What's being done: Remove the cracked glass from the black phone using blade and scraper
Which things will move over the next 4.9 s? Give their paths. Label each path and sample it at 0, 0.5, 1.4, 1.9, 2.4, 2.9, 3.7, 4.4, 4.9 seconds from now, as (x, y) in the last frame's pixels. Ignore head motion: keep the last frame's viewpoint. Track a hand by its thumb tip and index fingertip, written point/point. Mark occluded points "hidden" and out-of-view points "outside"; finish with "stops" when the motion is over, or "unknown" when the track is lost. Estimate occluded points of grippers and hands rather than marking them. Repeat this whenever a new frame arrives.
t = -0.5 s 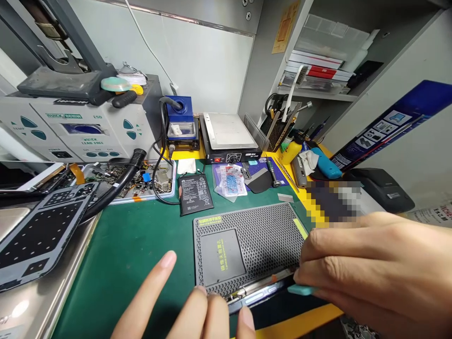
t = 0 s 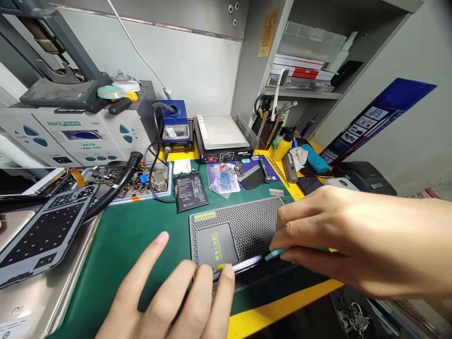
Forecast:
black phone with cracked glass: (239, 269) (241, 265) (275, 273) (258, 264) (247, 254) (240, 263) (239, 262) (231, 267) (232, 268)
teal-handled blade scraper: hidden (269, 238) (265, 236) (259, 221) (248, 215) (245, 228) (237, 235) (224, 244) (220, 248)
left hand: (212, 290)/(229, 275) (206, 292)/(221, 260) (268, 250)/(263, 231) (262, 226)/(248, 228) (249, 220)/(238, 223) (242, 235)/(235, 242) (233, 239)/(231, 247) (222, 253)/(218, 255) (211, 260)/(212, 247)

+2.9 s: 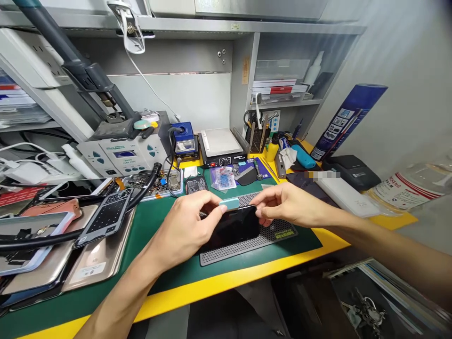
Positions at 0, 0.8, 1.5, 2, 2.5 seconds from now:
black phone with cracked glass: (228, 228) (227, 227) (221, 228) stops
teal-handled blade scraper: (230, 203) (224, 207) (214, 211) stops
left hand: (227, 207)/(224, 214) (220, 209)/(220, 215) (212, 215)/(211, 219) (207, 222)/(208, 216) (209, 225)/(211, 214)
right hand: (254, 214)/(250, 208) (255, 214)/(251, 212) (258, 216)/(249, 212) (288, 195)/(287, 196) (292, 208)/(288, 194)

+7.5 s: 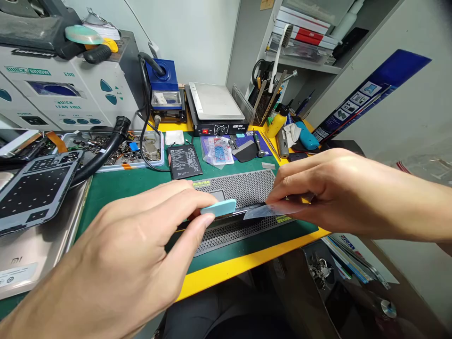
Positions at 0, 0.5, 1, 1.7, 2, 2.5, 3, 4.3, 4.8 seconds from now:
black phone with cracked glass: (222, 219) (225, 221) (229, 218) (222, 216) (224, 217) (222, 215) (228, 217) (231, 238) (233, 238)
teal-handled blade scraper: (220, 208) (219, 209) (219, 214) (210, 191) (213, 189) (210, 185) (215, 193) (231, 266) (229, 260)
thin clear plastic sheet: (272, 210) (286, 205) (298, 204) (293, 203) (294, 204) (289, 200) (292, 202) (298, 225) (302, 225)
left hand: (202, 216)/(214, 209) (199, 220)/(214, 208) (200, 228)/(209, 208) (206, 197)/(202, 188) (214, 196)/(209, 188) (213, 192)/(207, 186) (213, 199)/(209, 192) (192, 279)/(212, 275) (190, 275)/(217, 276)
right hand: (281, 201)/(289, 215) (288, 207)/(283, 214) (282, 215)/(278, 215) (272, 205)/(270, 203) (273, 202)/(269, 202) (267, 196)/(264, 203) (272, 207)/(264, 199) (281, 232)/(273, 223) (280, 232)/(273, 223)

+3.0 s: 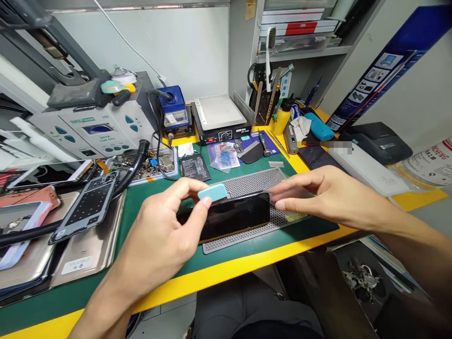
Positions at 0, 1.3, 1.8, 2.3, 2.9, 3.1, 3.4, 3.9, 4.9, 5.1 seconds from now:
black phone with cracked glass: (226, 216) (235, 235) (235, 233) (232, 235) (230, 235) (230, 234) (229, 233) (228, 231) (226, 228) (227, 225)
teal-handled blade scraper: (213, 194) (225, 258) (220, 252) (215, 250) (211, 240) (211, 240) (209, 237) (214, 242) (200, 262) (201, 263)
thin clear plastic sheet: (290, 198) (293, 220) (296, 220) (296, 221) (294, 218) (293, 217) (291, 217) (290, 214) (296, 208) (293, 172)
left hand: (211, 199)/(208, 193) (193, 268)/(208, 265) (188, 264)/(208, 264) (194, 259)/(207, 267) (198, 252)/(207, 257) (197, 250)/(206, 256) (196, 247)/(206, 253) (190, 257)/(205, 250) (175, 272)/(198, 265) (176, 274)/(197, 265)
right hand: (272, 204)/(266, 197) (283, 229)/(272, 219) (281, 228)/(272, 220) (281, 229)/(272, 221) (278, 225)/(272, 216) (278, 225)/(271, 215) (276, 223)/(269, 216) (276, 220)/(269, 213) (294, 208)/(279, 204) (290, 175)/(289, 165)

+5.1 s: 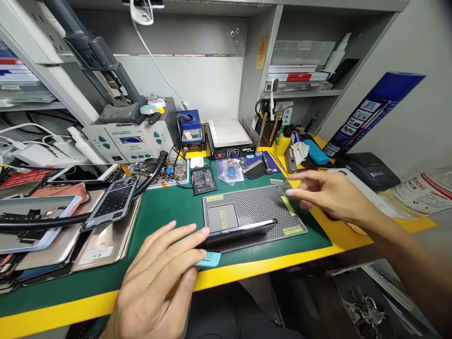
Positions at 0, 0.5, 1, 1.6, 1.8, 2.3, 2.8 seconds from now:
black phone with cracked glass: (232, 233) (212, 236) (219, 228) (224, 226) (229, 221) stops
teal-handled blade scraper: (209, 260) (204, 252) (220, 211) (219, 207) (222, 186) (220, 182) (247, 164)
thin clear plastic sheet: (291, 191) (272, 193) hidden hidden hidden hidden hidden
left hand: (188, 267)/(207, 259) (191, 260)/(209, 246) (185, 244)/(193, 231) (187, 230)/(193, 223) (195, 213)/(194, 220) (212, 199)/(209, 198) (181, 215)/(169, 227)
right hand: (289, 193)/(289, 185) (220, 246)/(211, 248) (224, 222)/(223, 214) (220, 211)/(222, 208) (222, 187)/(227, 186) (223, 185)/(224, 185) (249, 167)/(249, 167)

